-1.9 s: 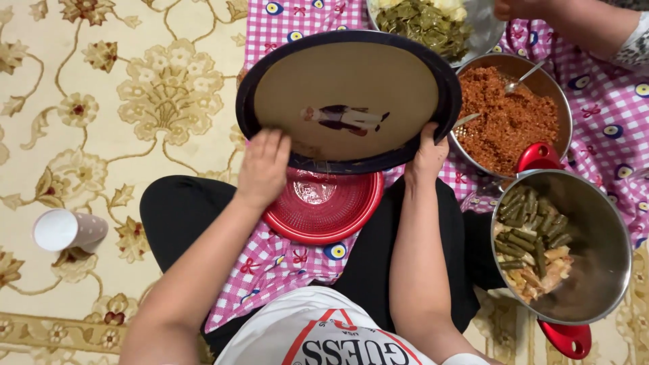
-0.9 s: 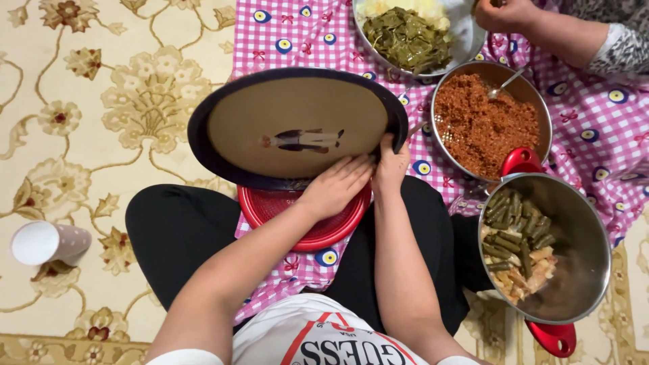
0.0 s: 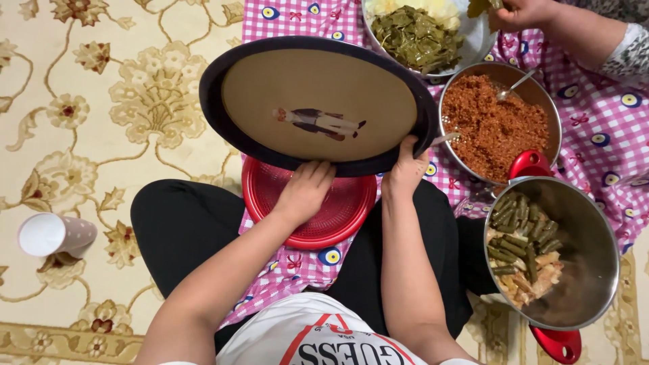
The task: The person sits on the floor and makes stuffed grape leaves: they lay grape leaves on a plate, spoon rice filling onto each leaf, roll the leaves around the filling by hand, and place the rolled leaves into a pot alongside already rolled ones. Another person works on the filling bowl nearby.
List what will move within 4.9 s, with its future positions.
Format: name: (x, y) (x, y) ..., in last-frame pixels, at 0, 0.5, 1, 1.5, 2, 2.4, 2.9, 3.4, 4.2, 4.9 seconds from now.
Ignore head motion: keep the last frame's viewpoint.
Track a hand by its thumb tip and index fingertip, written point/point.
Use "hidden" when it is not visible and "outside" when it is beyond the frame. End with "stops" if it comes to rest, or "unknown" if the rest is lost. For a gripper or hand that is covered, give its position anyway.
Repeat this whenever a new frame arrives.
round tray with navy rim and bear picture: (318, 106) (335, 99) (336, 104) (300, 169) (299, 186) (296, 188) (305, 190) (312, 194) (308, 190) (307, 185)
small glass bowl of rice filling: hidden hidden hidden (252, 82) (252, 82) (252, 82) (252, 82) (264, 96) (284, 141) (309, 137)
small metal spoon: hidden hidden hidden (237, 89) (237, 89) (237, 89) (245, 97) (250, 103) (261, 142) (282, 136)
knife with purple handle: (440, 140) (452, 137) (449, 104) (415, 109) (388, 113) (376, 120) (390, 124) (382, 141) (385, 147) (395, 130)
left hand: (323, 186)/(331, 166) (317, 195)/(323, 174) (300, 166)/(296, 152) (231, 138)/(225, 119) (327, 110)/(339, 107) (258, 135)/(253, 113) (264, 93)/(264, 91) (240, 103)/(240, 105) (251, 135)/(253, 132) (252, 134)/(246, 122)
right hand: (411, 135)/(408, 131) (423, 134)/(419, 128) (426, 112)/(416, 117) (343, 112)/(351, 116) (376, 118)/(375, 120) (367, 127)/(370, 133) (382, 130)/(383, 130) (366, 143)/(367, 141) (364, 152)/(369, 150) (378, 136)/(387, 134)

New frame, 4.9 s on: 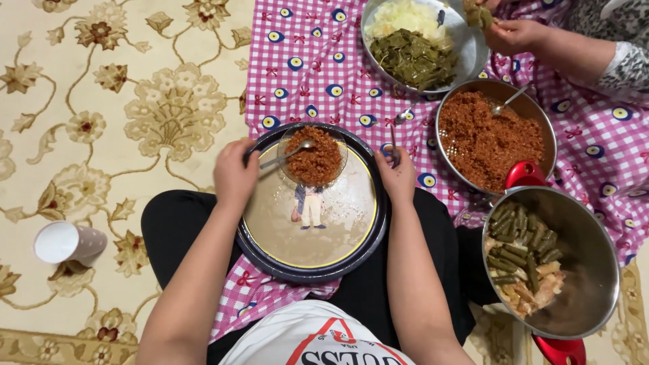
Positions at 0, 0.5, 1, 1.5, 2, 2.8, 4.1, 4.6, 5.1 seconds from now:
knife with purple handle: (393, 147) (382, 162) (382, 170) (389, 159) (396, 147) (363, 187) (366, 192) stops
left hand: (256, 153)/(250, 141) (245, 166)/(239, 155) (248, 167)/(251, 166) (245, 162)/(248, 170) (241, 158)/(243, 166) (230, 152)/(234, 151) (215, 151)/(223, 152) stops
right hand: (377, 153)/(385, 152) (363, 162)/(375, 163) (361, 167)/(367, 174) (362, 164)/(363, 174) (390, 156)/(395, 148) (368, 195)/(373, 182) (413, 80)/(428, 63) (407, 79)/(430, 63) (410, 64)/(421, 55)

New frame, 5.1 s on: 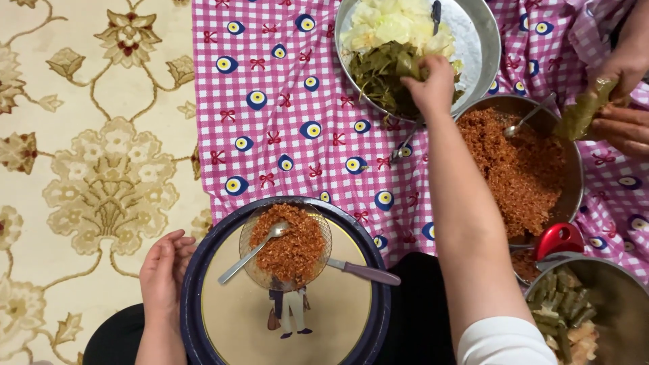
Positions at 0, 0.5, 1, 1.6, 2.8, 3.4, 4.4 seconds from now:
small bunch of grape leaves: (410, 65) (427, 53) (431, 55) (420, 66) (484, 16) (422, 56) (459, 37)
right hand: (403, 79)/(416, 69) (450, 47)/(456, 44) (471, 39)/(467, 35) (429, 62)/(437, 54) (516, 5)/(520, 3) (439, 47)/(443, 55) outside

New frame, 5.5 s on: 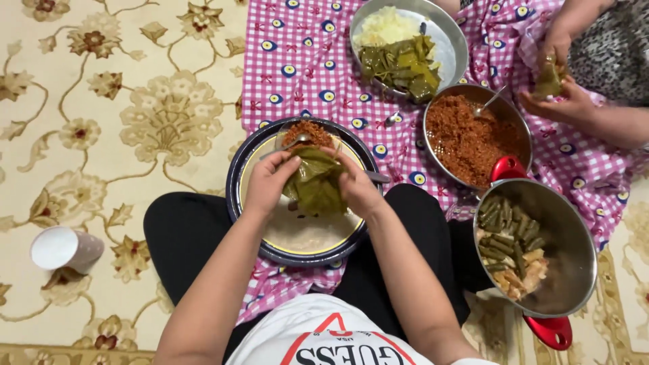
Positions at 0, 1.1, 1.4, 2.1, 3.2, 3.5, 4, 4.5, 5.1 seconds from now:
knife with purple handle: (374, 176) (374, 176) (374, 176) (374, 176) (374, 176) (374, 176) (374, 176) (374, 176) (354, 196)
small bunch of grape leaves: (315, 180) (325, 184) (323, 182) (323, 179) (319, 192) (354, 194) (369, 154) (352, 157) (362, 159)
single grape leaf: hidden hidden hidden hidden hidden (277, 184) (243, 176) stops
left hand: (297, 159)/(301, 159) (319, 188)/(313, 183) (314, 190)/(310, 186) (318, 190)/(315, 184) (271, 166)/(284, 166) (251, 160)/(266, 162) (253, 185)/(248, 162) (250, 182)/(245, 166) (252, 183)/(243, 167)
right hand: (342, 161)/(322, 150) (337, 180)/(339, 175) (326, 192)/(334, 174) (328, 192)/(337, 165) (322, 193)/(329, 165) (353, 188)/(359, 164) (378, 145)/(390, 125) (367, 151)/(385, 127) (356, 206)/(361, 188)

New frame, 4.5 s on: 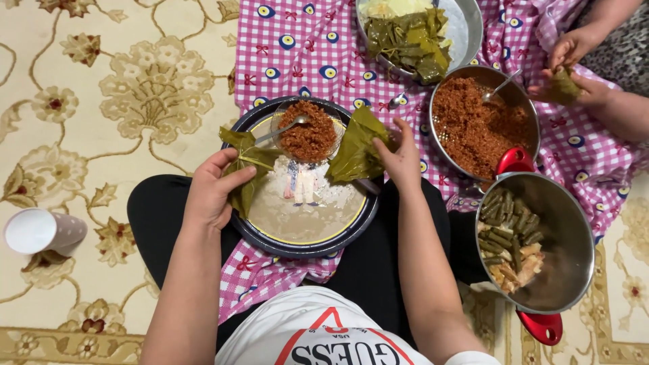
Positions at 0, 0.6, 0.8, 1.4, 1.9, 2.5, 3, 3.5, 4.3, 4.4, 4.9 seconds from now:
knife with purple handle: (367, 185) (361, 191) (364, 197) (355, 162) stops
single grape leaf: (248, 165) (248, 165) (251, 164) (298, 173) (301, 182) (315, 213) (322, 235) (324, 235) (317, 196) (323, 196) (327, 196)
left hand: (251, 170)/(246, 153) (254, 171)/(244, 154) (257, 171)/(249, 153) (298, 177)/(297, 167) (311, 191)/(313, 178) (322, 211)/(321, 203) (332, 230)/(331, 224) (332, 228)/(331, 224) (312, 187)/(320, 177) (308, 180)/(319, 169) (305, 189)/(300, 178)
right hand: (373, 142)/(393, 118) (360, 199)/(366, 181) (378, 209)/(382, 193) (344, 179)/(349, 172) (320, 189)/(322, 178) (331, 215)/(329, 200) (339, 233)/(340, 223) (361, 216)/(361, 211) (341, 194)/(346, 158) (315, 225)/(330, 171) (341, 188)/(335, 173)

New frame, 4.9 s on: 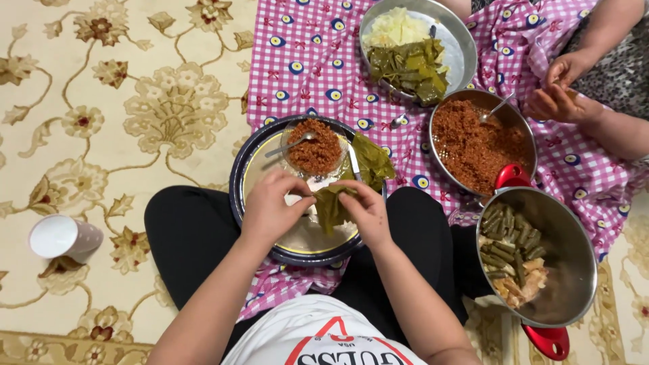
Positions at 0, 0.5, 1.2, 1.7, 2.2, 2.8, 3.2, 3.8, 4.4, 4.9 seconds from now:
small metal spoon: (289, 145) (289, 145) (289, 145) (289, 145) (289, 145) (289, 145) (289, 145) (294, 147) (293, 145) (298, 160)
single grape leaf: (330, 205) (317, 214) (321, 211) (278, 199) (296, 204) (292, 214) (289, 204) (293, 209) stops
grape leaf piece: hidden hidden hidden (347, 203) (329, 193) (329, 193) (329, 193) (339, 192) (349, 184) (346, 189)
left hand: (309, 198)/(304, 187) (315, 211)/(316, 203) (315, 207)/(316, 201) (274, 182)/(277, 179) (297, 194)/(300, 186) (283, 207)/(282, 200) (277, 219)/(277, 213) (283, 182)/(270, 167) (284, 154)/(283, 147) (292, 167)/(291, 162)
right hand: (343, 199)/(337, 184) (333, 207)/(329, 187) (323, 205)/(322, 200) (354, 187)/(351, 182) (310, 222)/(314, 169) (316, 212)/(314, 207) (309, 217)/(305, 209) (323, 217)/(314, 203) (344, 203)/(340, 198) (332, 207)/(337, 194)

